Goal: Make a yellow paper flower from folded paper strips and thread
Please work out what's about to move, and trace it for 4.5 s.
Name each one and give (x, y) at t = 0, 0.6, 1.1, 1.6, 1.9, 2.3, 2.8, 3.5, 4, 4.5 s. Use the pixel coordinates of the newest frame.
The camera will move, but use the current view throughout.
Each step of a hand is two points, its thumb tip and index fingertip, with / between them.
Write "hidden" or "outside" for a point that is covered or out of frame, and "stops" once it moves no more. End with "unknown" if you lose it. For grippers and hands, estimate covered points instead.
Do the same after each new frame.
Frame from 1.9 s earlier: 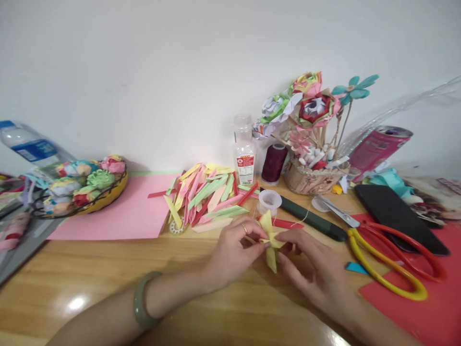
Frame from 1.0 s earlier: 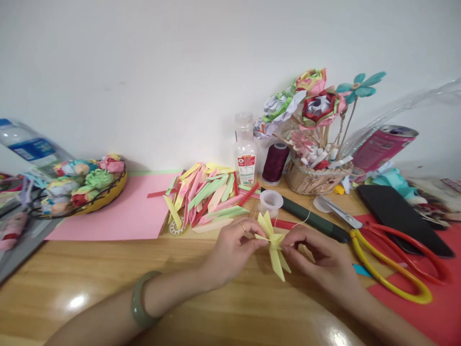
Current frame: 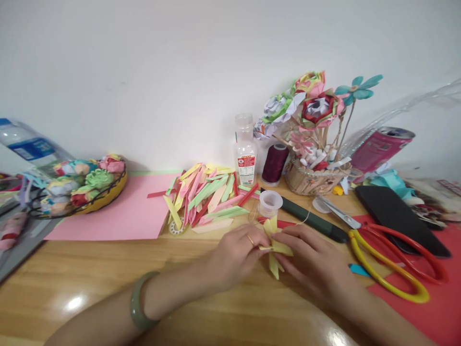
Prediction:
yellow paper flower: (274, 246) (273, 249) (266, 234) (275, 255) (272, 254) (278, 247) (278, 249) (280, 252) (281, 257) (279, 257)
left hand: (268, 247)/(271, 252) (262, 253)/(271, 263) (257, 234)/(258, 237) (266, 254)/(270, 254) (283, 251)/(278, 243) (275, 250)/(272, 243) (277, 251)/(273, 248) (272, 252)/(272, 252) (279, 257)/(278, 259) (282, 261)/(272, 259)
right hand: (280, 252)/(270, 239) (279, 257)/(270, 255) (296, 248)/(285, 245) (284, 241)/(279, 232) (283, 243)/(283, 242) (286, 252)/(279, 243) (287, 254)/(282, 250) (286, 254)/(292, 261) (291, 259)/(292, 270) (285, 260)/(294, 270)

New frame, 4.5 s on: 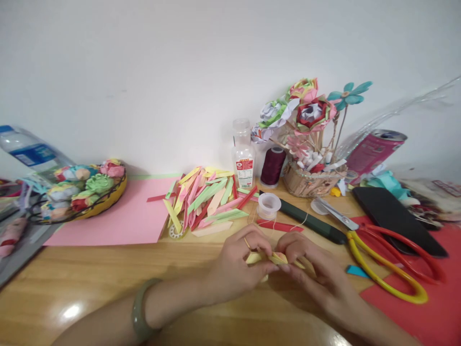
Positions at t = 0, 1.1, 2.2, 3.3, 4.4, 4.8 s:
yellow paper flower: (277, 259) (272, 261) (275, 269) (269, 272) (265, 277) (269, 256)
left hand: (281, 263)/(270, 261) (280, 256)/(270, 246) (284, 264)/(269, 253) (277, 259)/(266, 249) (266, 256)/(271, 259) (273, 245)/(265, 240)
right hand: (284, 262)/(292, 272) (279, 248)/(285, 255) (276, 254)/(287, 260) (270, 255)/(276, 257) (276, 257)/(276, 265) (287, 257)/(276, 253)

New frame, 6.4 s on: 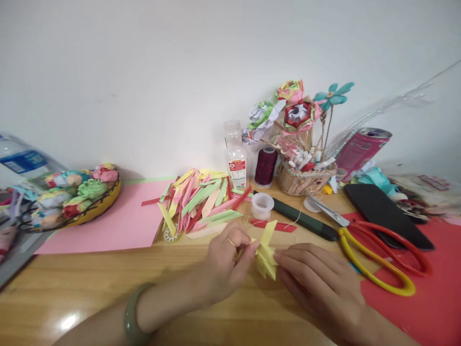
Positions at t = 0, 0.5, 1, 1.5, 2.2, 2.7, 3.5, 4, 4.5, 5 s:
yellow paper flower: (265, 254) (265, 250) (267, 232) (272, 240) (270, 237) (270, 242) (266, 256) (265, 251) (264, 251) (272, 256)
left hand: (252, 244)/(248, 254) (251, 245)/(249, 252) (250, 244)/(254, 246) (256, 251)/(264, 255) (254, 251)/(265, 257) (256, 239)/(256, 241) (265, 244)/(259, 236) (265, 247)/(261, 248) (263, 246)/(262, 246) (271, 259)/(269, 259)
right hand: (283, 267)/(273, 262) (285, 275)/(271, 267) (286, 228)/(275, 222) (277, 248)/(270, 240) (278, 249)/(273, 245) (296, 227)/(288, 232) (271, 248)/(266, 240) (272, 250)/(272, 249) (274, 251)/(274, 249) (279, 252)/(281, 263)

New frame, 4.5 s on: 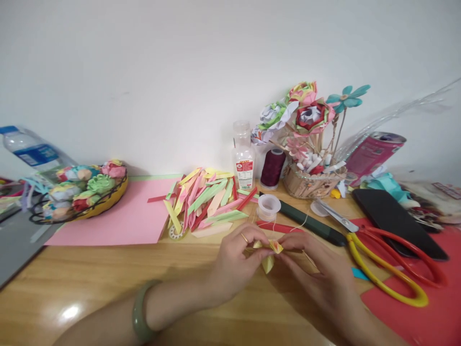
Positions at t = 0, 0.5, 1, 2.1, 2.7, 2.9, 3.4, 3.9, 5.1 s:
yellow paper flower: (272, 253) (280, 258) (279, 258) (279, 268) (270, 267) (269, 265) (270, 267) (272, 270) (274, 246)
left hand: (271, 248)/(270, 248) (280, 262)/(277, 262) (278, 256)/(276, 256) (287, 264)/(275, 264) (271, 257)/(266, 250) (269, 255)/(264, 248) (271, 255)/(265, 248) (263, 253)/(266, 259) (266, 245)/(271, 248)
right hand: (281, 254)/(281, 252) (287, 255)/(290, 266) (288, 255)/(290, 269) (281, 254)/(289, 260) (272, 252)/(277, 257) (271, 250)/(274, 254) (270, 253)/(278, 256) (280, 255)/(279, 263) (281, 243)/(283, 251)

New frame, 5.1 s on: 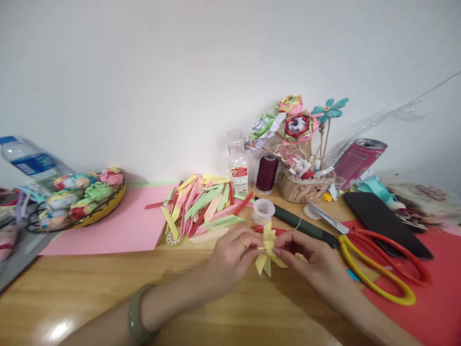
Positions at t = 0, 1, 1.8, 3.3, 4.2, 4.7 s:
yellow paper flower: (268, 249) (264, 247) (268, 250) (271, 260) (271, 261) (269, 258)
left hand: (260, 249)/(265, 251) (253, 244)/(254, 250) (259, 241)/(250, 239) (272, 262)/(266, 258) (271, 263)/(267, 257) (270, 262)/(267, 261)
right hand: (274, 246)/(276, 254) (273, 243)/(277, 248) (278, 234)/(270, 238) (278, 262)/(273, 268) (278, 262)/(271, 266) (278, 260)/(271, 263)

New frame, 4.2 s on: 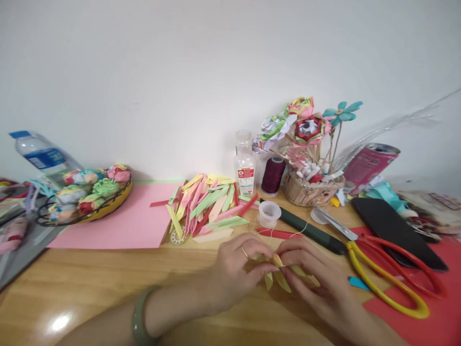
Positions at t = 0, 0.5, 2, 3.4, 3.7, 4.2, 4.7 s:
yellow paper flower: (278, 265) (276, 262) (274, 275) (270, 264) (268, 259) (267, 257) (266, 257)
left hand: (279, 267)/(275, 261) (278, 265)/(274, 265) (281, 261)/(268, 251) (270, 245)/(267, 247) (266, 239)/(263, 243) (264, 235)/(259, 239) (264, 234)/(256, 238)
right hand: (286, 266)/(279, 270) (285, 265)/(278, 267) (274, 256)/(280, 262) (286, 259)/(277, 254) (291, 265)/(277, 260) stops

